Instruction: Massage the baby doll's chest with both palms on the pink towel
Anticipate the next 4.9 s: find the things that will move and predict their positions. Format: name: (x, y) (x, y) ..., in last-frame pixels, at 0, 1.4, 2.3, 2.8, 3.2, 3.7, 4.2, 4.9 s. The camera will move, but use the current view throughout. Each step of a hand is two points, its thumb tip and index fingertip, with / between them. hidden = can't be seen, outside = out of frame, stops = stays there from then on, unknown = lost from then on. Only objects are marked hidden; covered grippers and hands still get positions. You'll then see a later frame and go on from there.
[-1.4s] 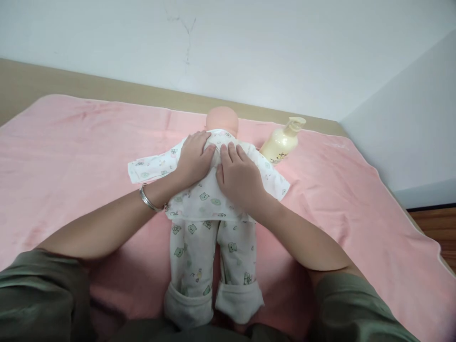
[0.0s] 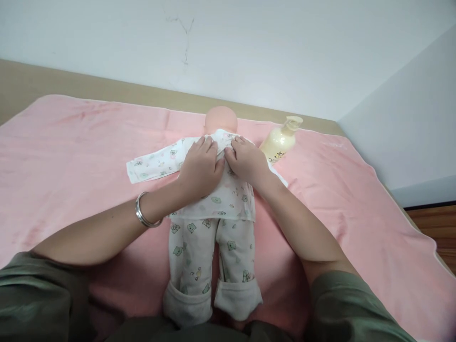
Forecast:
left hand: (222, 157)/(217, 145) (215, 146)/(212, 135) (217, 149)/(215, 137) unknown
right hand: (229, 146)/(230, 153) (221, 149)/(223, 136) (224, 151)/(223, 136) (219, 160)/(222, 143) (224, 151)/(230, 137) (224, 149)/(224, 135) (222, 154)/(222, 141) (222, 153)/(222, 135)

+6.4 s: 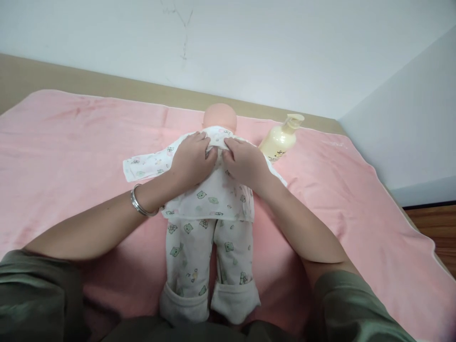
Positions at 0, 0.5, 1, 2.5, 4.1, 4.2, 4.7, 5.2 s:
left hand: (213, 147)/(213, 152) (214, 148)/(215, 140) (214, 149)/(216, 149) (210, 146)/(214, 136) unknown
right hand: (225, 149)/(224, 153) (223, 149)/(223, 141) (222, 153)/(220, 146) (223, 146)/(217, 131) (221, 143)/(212, 132) (230, 136)/(220, 118) (284, 101)/(293, 85) (283, 103)/(274, 119)

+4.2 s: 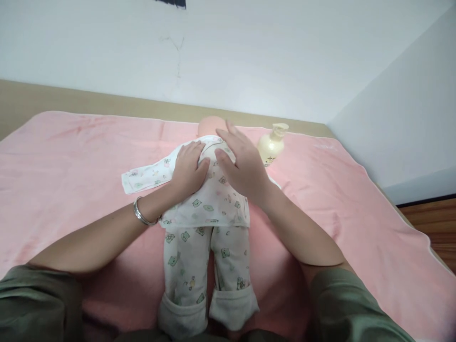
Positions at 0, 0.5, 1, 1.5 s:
left hand: (207, 156)/(209, 146) (246, 121)/(259, 121) (257, 106)/(268, 111) (230, 125)/(241, 133)
right hand: (220, 147)/(210, 132) (268, 113)/(275, 99) (267, 115)/(262, 129) (269, 127)/(269, 131)

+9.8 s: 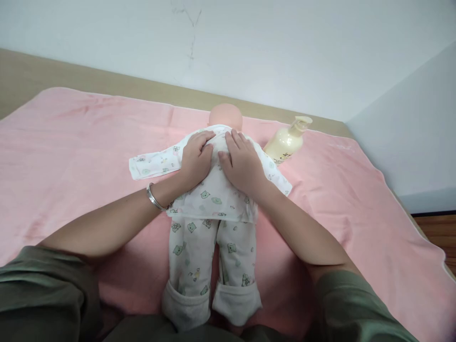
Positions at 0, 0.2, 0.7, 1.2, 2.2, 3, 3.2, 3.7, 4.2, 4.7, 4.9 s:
left hand: (209, 145)/(215, 135) (210, 142)/(216, 136) (212, 141)/(219, 134) (221, 153)/(221, 137) (223, 153)/(223, 145) (219, 149)/(222, 145) (218, 148)/(221, 138) (218, 151)/(219, 135) (213, 142)/(218, 138) (216, 142)/(219, 145) (220, 150)/(221, 153)
right hand: (221, 153)/(225, 133) (216, 166)/(215, 144) (217, 163)/(217, 141) (228, 151)/(232, 136) (230, 146)/(232, 133) (226, 153)/(230, 141) (227, 153)/(227, 139) (223, 148)/(231, 130) (222, 159)/(218, 140) (223, 155)/(228, 136) (227, 147)/(233, 131)

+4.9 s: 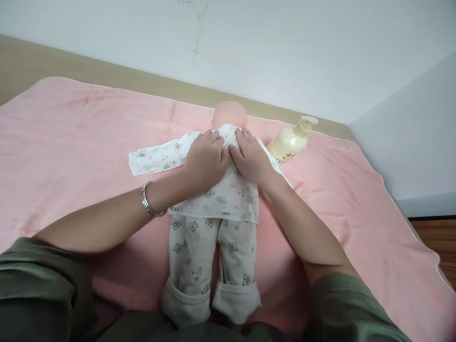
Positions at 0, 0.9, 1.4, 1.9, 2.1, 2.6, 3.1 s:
left hand: (223, 148)/(224, 152) (220, 140)/(223, 141) (217, 140)/(221, 135) (217, 139)/(221, 135) (219, 143)/(220, 134) (219, 139)/(222, 133) (221, 143)/(222, 133)
right hand: (230, 145)/(236, 129) (224, 158)/(224, 140) (223, 150)/(226, 130) (223, 151)/(226, 130) (223, 150)/(224, 129) (223, 155)/(224, 137) (226, 155)/(231, 137)

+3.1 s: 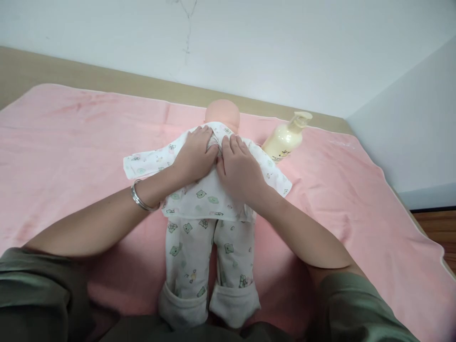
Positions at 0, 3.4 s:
right hand: (220, 154)/(225, 136) (221, 153)/(213, 134)

